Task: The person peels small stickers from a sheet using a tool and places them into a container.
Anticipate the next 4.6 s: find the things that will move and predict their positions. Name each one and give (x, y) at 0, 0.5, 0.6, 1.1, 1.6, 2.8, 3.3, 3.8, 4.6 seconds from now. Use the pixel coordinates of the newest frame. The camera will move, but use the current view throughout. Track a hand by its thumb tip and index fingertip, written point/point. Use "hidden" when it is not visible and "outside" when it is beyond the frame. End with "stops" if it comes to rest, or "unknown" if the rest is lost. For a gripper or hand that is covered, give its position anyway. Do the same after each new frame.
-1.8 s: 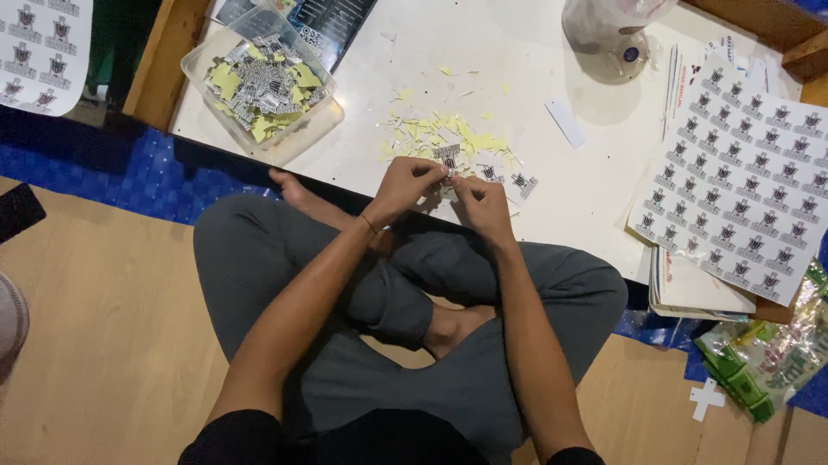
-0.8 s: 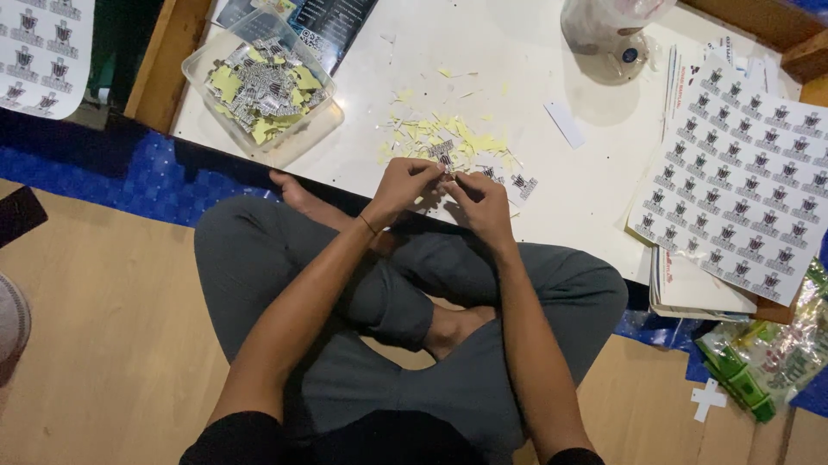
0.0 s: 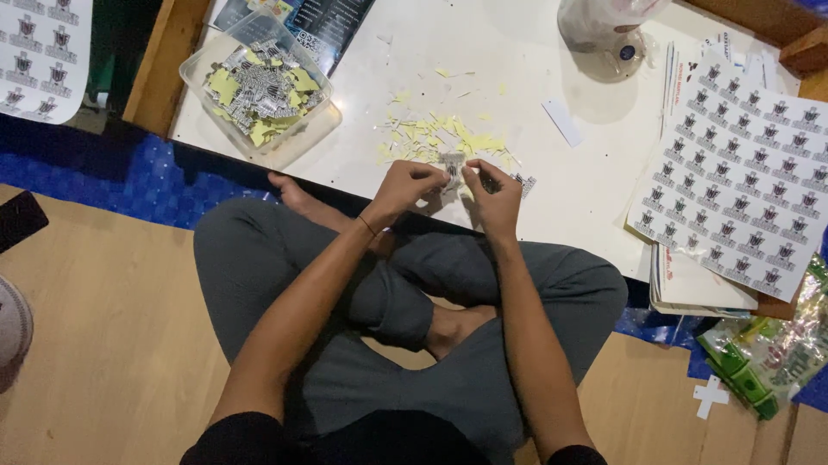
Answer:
small black snips: (481, 177) (474, 175) (469, 178) (451, 178) (453, 179) (451, 180) (449, 180) (451, 180) (471, 179)
right hand: (464, 169)/(468, 163) (456, 170)/(458, 173) (454, 173)/(453, 182) (461, 170)/(449, 193) (457, 170)/(445, 188) (456, 170)/(450, 190) (454, 174)/(448, 193) (451, 175)/(445, 186) (449, 173)/(453, 170)

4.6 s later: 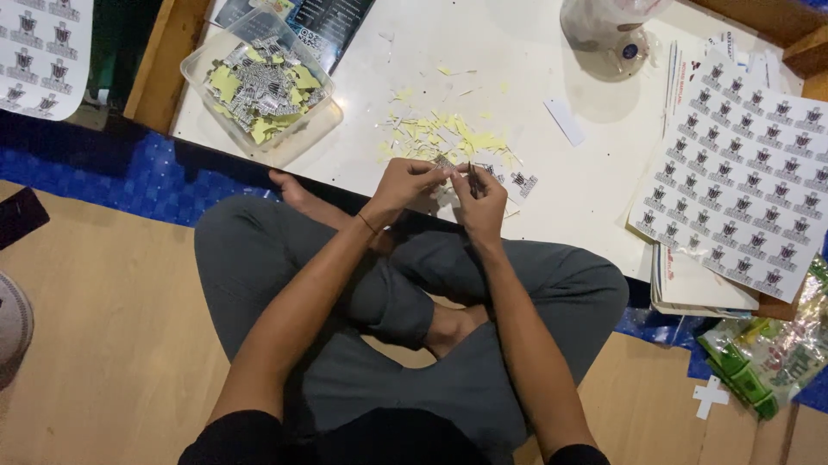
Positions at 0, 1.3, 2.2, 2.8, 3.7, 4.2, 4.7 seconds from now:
small black snips: (472, 178) (462, 186) (462, 183) (475, 192) (474, 199) (502, 186) (518, 187)
small logo sticker: (445, 169) (455, 179) (431, 148) hidden hidden hidden hidden
left hand: (450, 171)/(445, 181) (448, 171)/(445, 166) (423, 149)/(428, 141) (306, 91)/(303, 81) (415, 161)/(412, 140) (397, 148)/(396, 129) (394, 146)/(395, 129)
right hand: (450, 172)/(455, 169) (470, 164)/(446, 173) (468, 172)/(457, 163) (467, 188)/(465, 179) (465, 197)/(458, 191) (491, 180)/(486, 175) (505, 195)/(521, 186)

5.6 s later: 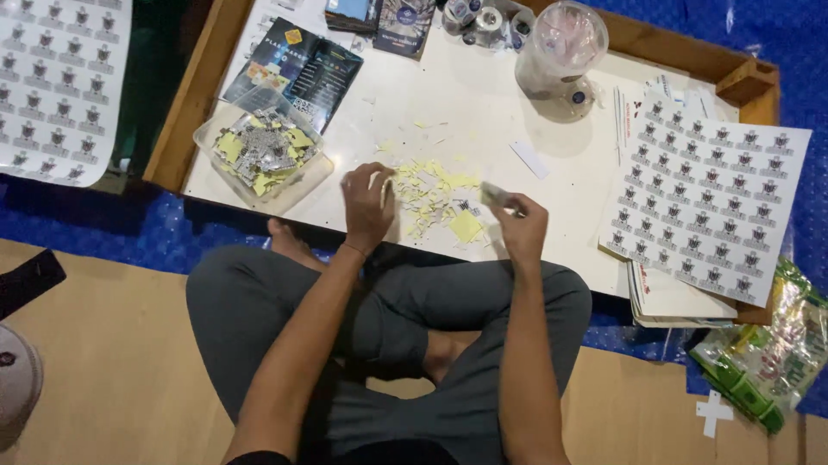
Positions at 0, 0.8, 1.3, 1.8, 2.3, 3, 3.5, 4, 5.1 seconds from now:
small black snips: (514, 211) (484, 210) (469, 211) (453, 213) (456, 207) (456, 216) (459, 217) (459, 217) (482, 204)
white printed sticker piece: (494, 194) (454, 188) (458, 171) (460, 182) (459, 184) (469, 191) (475, 191) (474, 192) (455, 183)
left hand: (388, 182)/(392, 174) (448, 199)/(448, 186) (445, 190)/(444, 174) (449, 192)/(448, 177) (452, 198)/(449, 180) (454, 203)/(454, 185) (457, 206)/(457, 188) (461, 210)/(459, 192) (448, 196)/(448, 182)
right hand: (489, 208)/(497, 197) (462, 200)/(465, 201) (462, 202)/(444, 201) (460, 208)/(447, 222) (461, 207)/(453, 201) (466, 203)/(490, 186) (468, 202)/(491, 185) (469, 202)/(494, 185) (471, 200)/(470, 190)

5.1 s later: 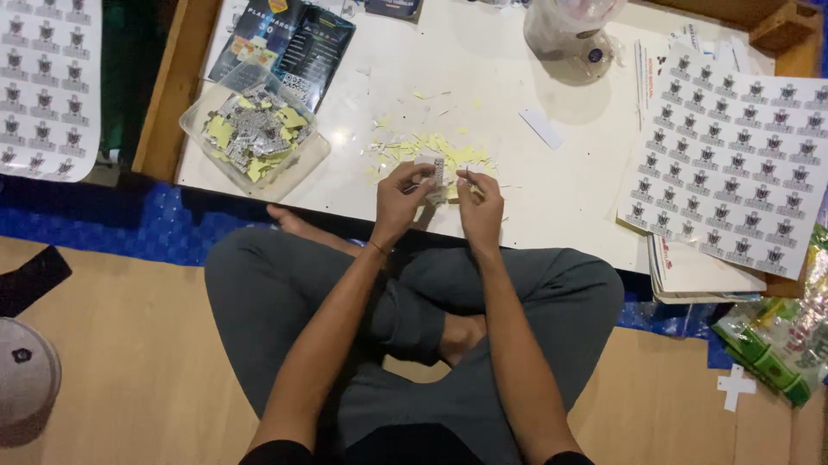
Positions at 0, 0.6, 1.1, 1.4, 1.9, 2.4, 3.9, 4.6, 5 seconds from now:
small black snips: (472, 185) (432, 197) (438, 199) stops
right hand: (460, 182)/(458, 171) (438, 191)/(431, 177) (445, 187)/(437, 172) stops

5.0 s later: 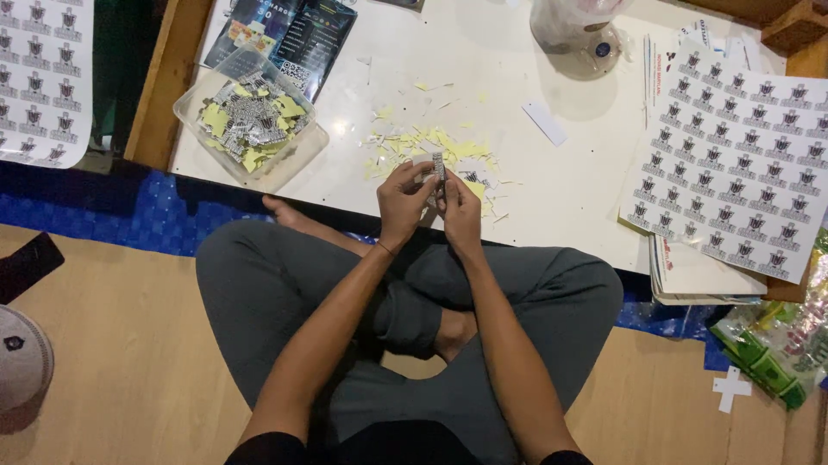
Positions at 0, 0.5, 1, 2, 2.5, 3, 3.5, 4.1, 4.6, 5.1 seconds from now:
small black snips: (442, 189) (443, 189) (443, 188) (445, 188) (447, 195) (453, 194) (454, 194) (463, 184) (451, 194) (442, 191)
white printed sticker piece: (433, 167) (433, 167) (434, 166) (435, 166) (440, 170) (449, 176) (449, 176) (441, 185) (434, 174) (431, 164)
left hand: (438, 177)/(430, 161) (436, 179)/(430, 163) (438, 179)/(432, 164) (441, 180)/(434, 164) (442, 179)/(439, 167) (447, 185)/(443, 172) (447, 183)/(443, 172) (437, 177)/(443, 169) (429, 170)/(430, 151) (437, 175)/(432, 154)

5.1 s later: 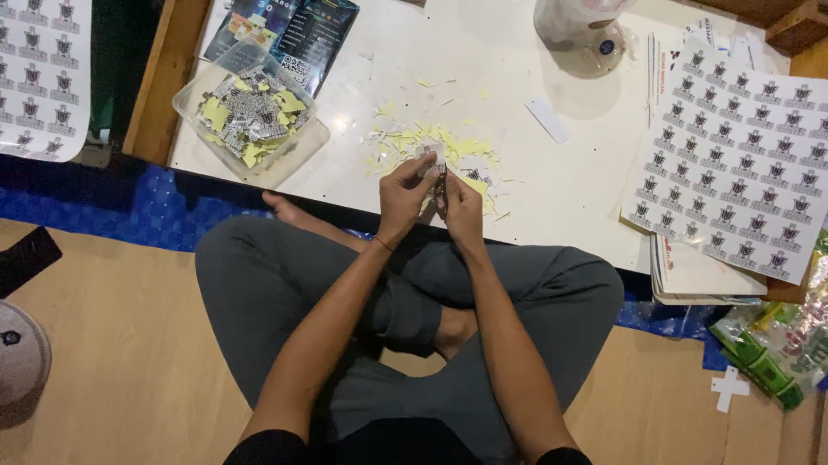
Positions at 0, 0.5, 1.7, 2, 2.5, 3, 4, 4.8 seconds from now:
white printed sticker piece: (433, 161) (439, 162) (439, 165) (442, 169) (444, 173) (445, 174) (439, 152) (439, 152)
left hand: (439, 172)/(434, 152) (445, 177)/(439, 157) (444, 176)/(439, 159) (448, 182)/(442, 157) (455, 188)/(448, 160) (452, 189)/(448, 163) (434, 170)/(432, 154) (439, 173)/(434, 156)
right hand: (451, 176)/(438, 169) (460, 173)/(446, 164) (457, 174)/(445, 168) (460, 172)/(448, 165) (460, 175)/(459, 156) (461, 171)/(460, 155) (452, 175)/(441, 196) (451, 171)/(444, 200)

